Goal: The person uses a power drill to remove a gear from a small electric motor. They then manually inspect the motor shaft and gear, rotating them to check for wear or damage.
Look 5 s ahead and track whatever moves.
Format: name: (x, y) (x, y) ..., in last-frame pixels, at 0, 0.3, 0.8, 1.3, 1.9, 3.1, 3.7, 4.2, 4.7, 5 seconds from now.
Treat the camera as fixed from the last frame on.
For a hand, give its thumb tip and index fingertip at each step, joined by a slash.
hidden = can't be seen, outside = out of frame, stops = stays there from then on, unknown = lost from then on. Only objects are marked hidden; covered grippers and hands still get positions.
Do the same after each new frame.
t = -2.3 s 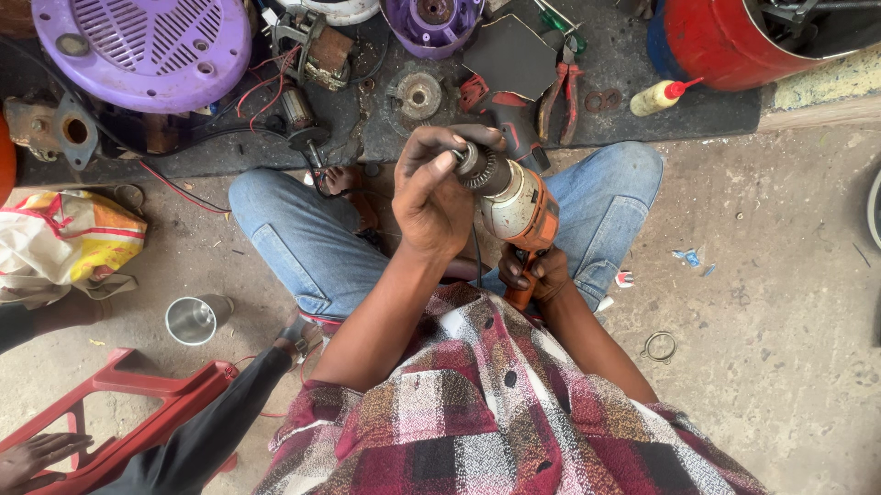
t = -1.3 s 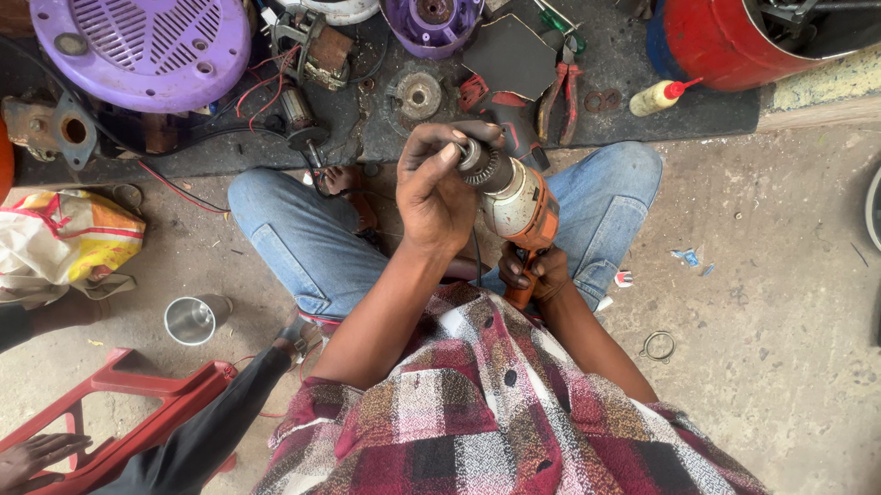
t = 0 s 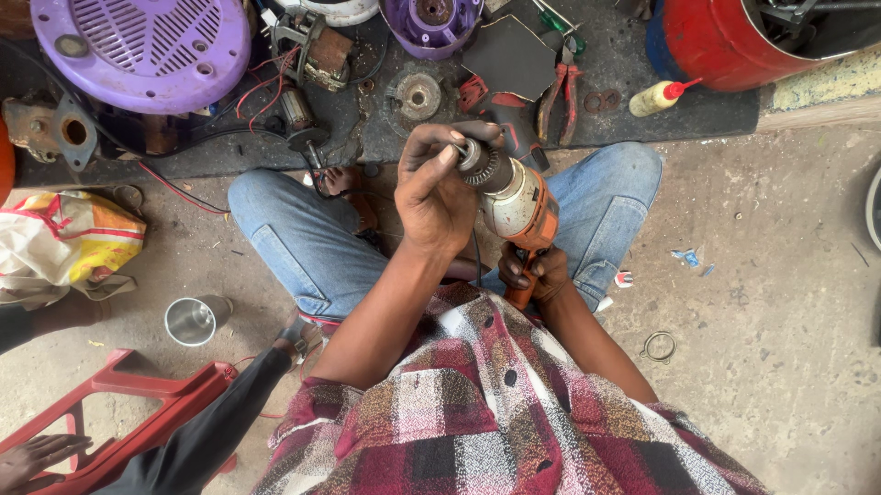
orange corded power drill: (520, 209) (520, 209) (523, 213) (521, 217) (521, 215) (524, 210) (630, 167) (652, 58) (594, 41) (574, 33)
round metal motor end housing: (418, 98) (418, 98) (418, 98) (418, 98) (418, 98) (418, 98) (418, 98) (447, 97) (442, 92) (441, 88)
left hand: (450, 152)/(453, 142) (449, 157)/(454, 140) (525, 211)/(518, 137) (516, 197)/(513, 170) (503, 185)/(507, 161) (501, 159)/(505, 145) (510, 91)/(552, 102) (499, 138)/(452, 62) (490, 143)/(445, 68) (483, 143)/(437, 70)
right hand: (539, 271)/(508, 238) (540, 270)/(508, 237) (539, 272)/(507, 237) (536, 272)/(506, 239) (533, 275)/(506, 241) (540, 270)/(509, 235) (632, 250)/(636, 154) (711, 105)/(688, 39) (634, 69)/outside (600, 66)/(588, 47)

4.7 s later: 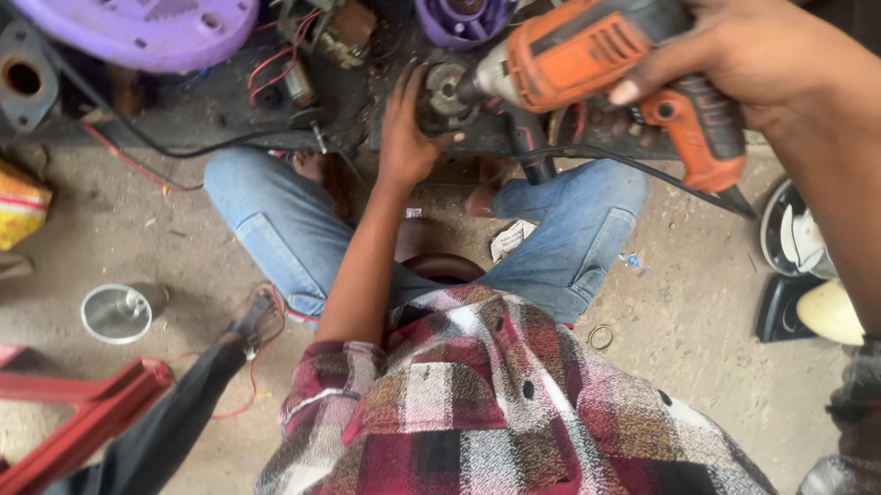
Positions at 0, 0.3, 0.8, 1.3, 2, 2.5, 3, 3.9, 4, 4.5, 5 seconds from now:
orange corded power drill: (592, 58) (573, 47) (560, 21) (540, 19) (510, 42) (510, 45) (533, 28) (669, 200) (665, 209) (636, 206) (592, 221)
left hand: (462, 139)/(424, 58) (456, 139)/(416, 58) (450, 138)/(412, 60) (450, 140)/(411, 61) (454, 135)/(415, 54) (453, 133)/(415, 52) (449, 140)/(431, 63) (474, 131)/(420, 51) (472, 128)/(417, 50) (526, 166)/(474, 77) (628, 188)/(609, 162)
right hand: (629, 92)/(617, 21) (597, 83)/(581, 61) (592, 55)/(597, 30) (584, 70)/(599, 33) (571, 86)/(601, 32) (544, 88)/(563, 33) (615, 68)/(627, 32) (687, 262)/(691, 183) (676, 270)/(680, 196) (642, 274)/(641, 195) (592, 275)/(578, 195)

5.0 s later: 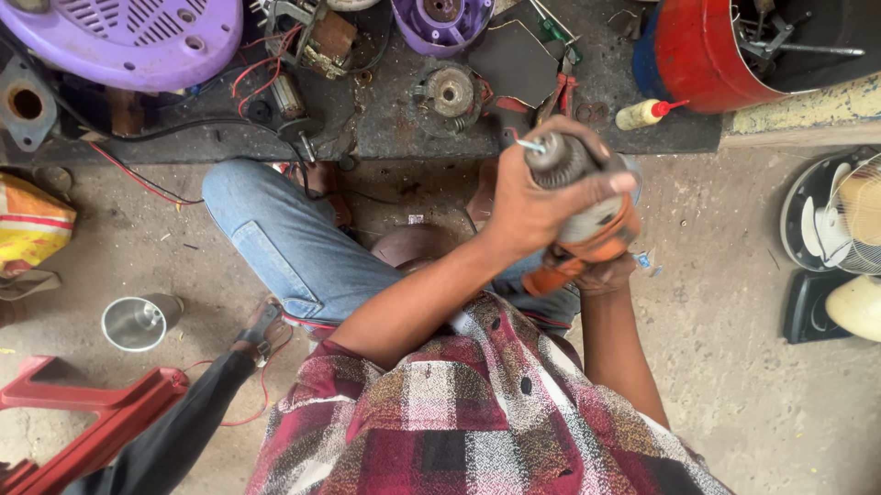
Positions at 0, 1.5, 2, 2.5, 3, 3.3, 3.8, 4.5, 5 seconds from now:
orange corded power drill: (592, 220) (544, 192) (555, 184) (546, 192) (561, 190) (583, 174) (583, 108) (577, 100) (577, 102)
left hand: (619, 185)/(601, 161) (603, 194)/(570, 170) (597, 70)/(573, 81) (571, 93)/(565, 86) (611, 122)/(576, 91) (567, 209)/(561, 168) (421, 182)/(411, 170) (412, 110)/(401, 99) (414, 107)/(405, 102)
right hand: (598, 274)/(579, 195) (535, 224)/(555, 191) (528, 241)/(545, 207) (548, 240)/(547, 229) (566, 230)/(542, 223) (583, 204)/(567, 194) (581, 133)/(577, 133) (572, 136)/(581, 128) (588, 157)/(608, 151)

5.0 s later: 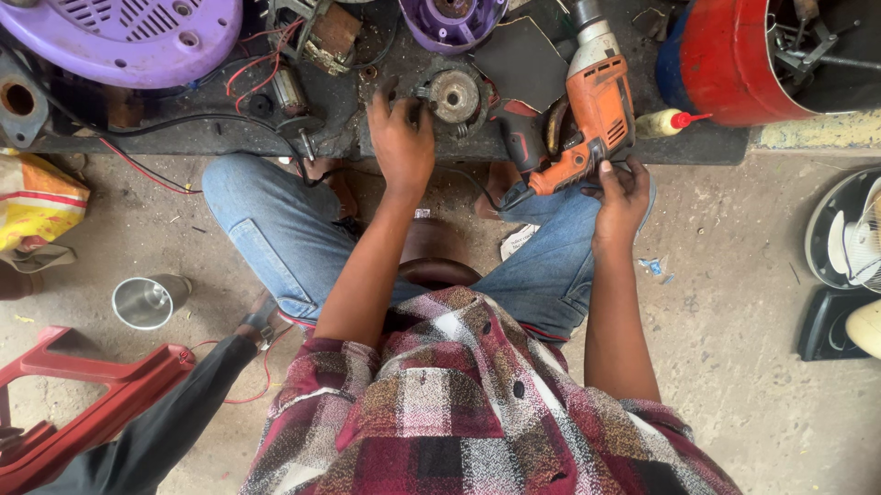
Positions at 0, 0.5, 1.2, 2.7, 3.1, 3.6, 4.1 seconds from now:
round metal motor end housing: (453, 98) (453, 98) (425, 111) (420, 108) (418, 94) stops
motor rotor with shaft: (290, 96) (290, 96) (290, 96) (290, 96) (290, 96) (290, 88) (329, 123)
left hand: (428, 100)/(420, 94) (359, 98)/(349, 97) (453, 141)/(402, 79) (450, 135)/(400, 73) (422, 116)/(352, 71) (317, 106)/(285, 90) (343, 133)/(321, 136)
right hand: (607, 158)/(629, 152) (605, 155)/(615, 147) (600, 149)/(606, 144) (598, 148)/(595, 146) (595, 147)/(592, 145) (587, 140)/(583, 140) (553, 155)/(579, 141)

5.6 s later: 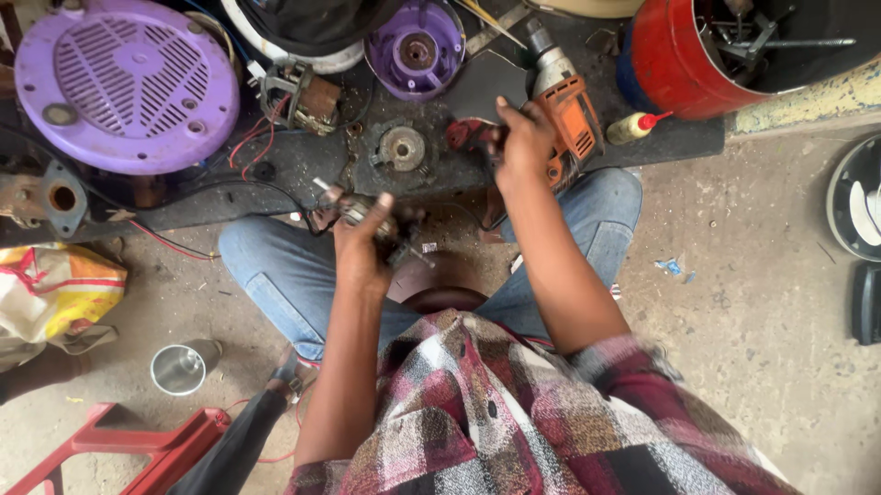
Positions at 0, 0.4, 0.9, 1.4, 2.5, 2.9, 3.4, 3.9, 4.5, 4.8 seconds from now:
motor rotor with shaft: (368, 220) (435, 177) (437, 173) (428, 181) (418, 184) (401, 180) (389, 164) (364, 157) (371, 161) (365, 155)
dark sandpaper sheet: (485, 88) (478, 172) (468, 189) (464, 195) (463, 219) (455, 212) (480, 111) (478, 84) stops
left hand: (386, 202)/(376, 206) (463, 198)/(436, 162) (455, 182)/(437, 159) (453, 186)/(431, 165) (457, 208)/(436, 163) (442, 200)/(415, 165) (418, 156)/(396, 137) (377, 129)/(364, 119) (391, 129)/(378, 132) (385, 121)/(368, 127)
right hand: (504, 95)/(506, 101) (490, 174)/(494, 158) (465, 173)/(470, 167) (458, 172)/(461, 175) (457, 172)/(457, 170) (496, 131)/(496, 139) (506, 132)/(508, 129) (456, 205)/(456, 194) (441, 213)/(444, 205) (442, 215)/(446, 207)

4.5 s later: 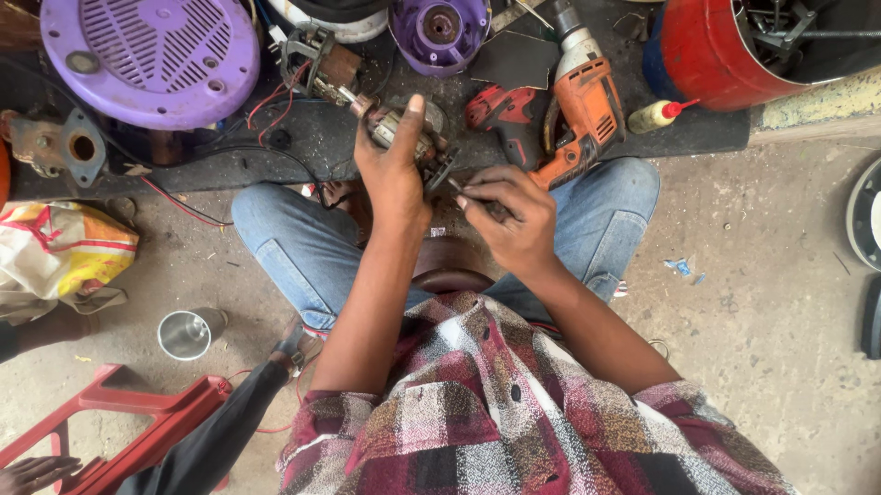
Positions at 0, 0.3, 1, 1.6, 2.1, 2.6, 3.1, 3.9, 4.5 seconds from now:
motor rotor with shaft: (396, 136) (391, 129) (401, 126) (415, 129) (388, 128) (397, 128) (435, 149) (466, 191) (473, 197)
left hand: (418, 105)/(404, 108) (413, 96)/(394, 102) (414, 91)/(396, 95) (430, 98)/(410, 91) (408, 95)/(395, 96) (428, 111)/(409, 102) (452, 194)/(433, 140) (462, 239)/(454, 162) (467, 248)/(469, 164)
right hand: (461, 196)/(465, 188) (463, 199)/(468, 191) (469, 195)/(473, 191) (474, 197)/(481, 194) (472, 203)/(483, 206) (467, 210)/(474, 210) (544, 177)/(555, 164) (532, 192)/(542, 176) (542, 168)/(538, 148)

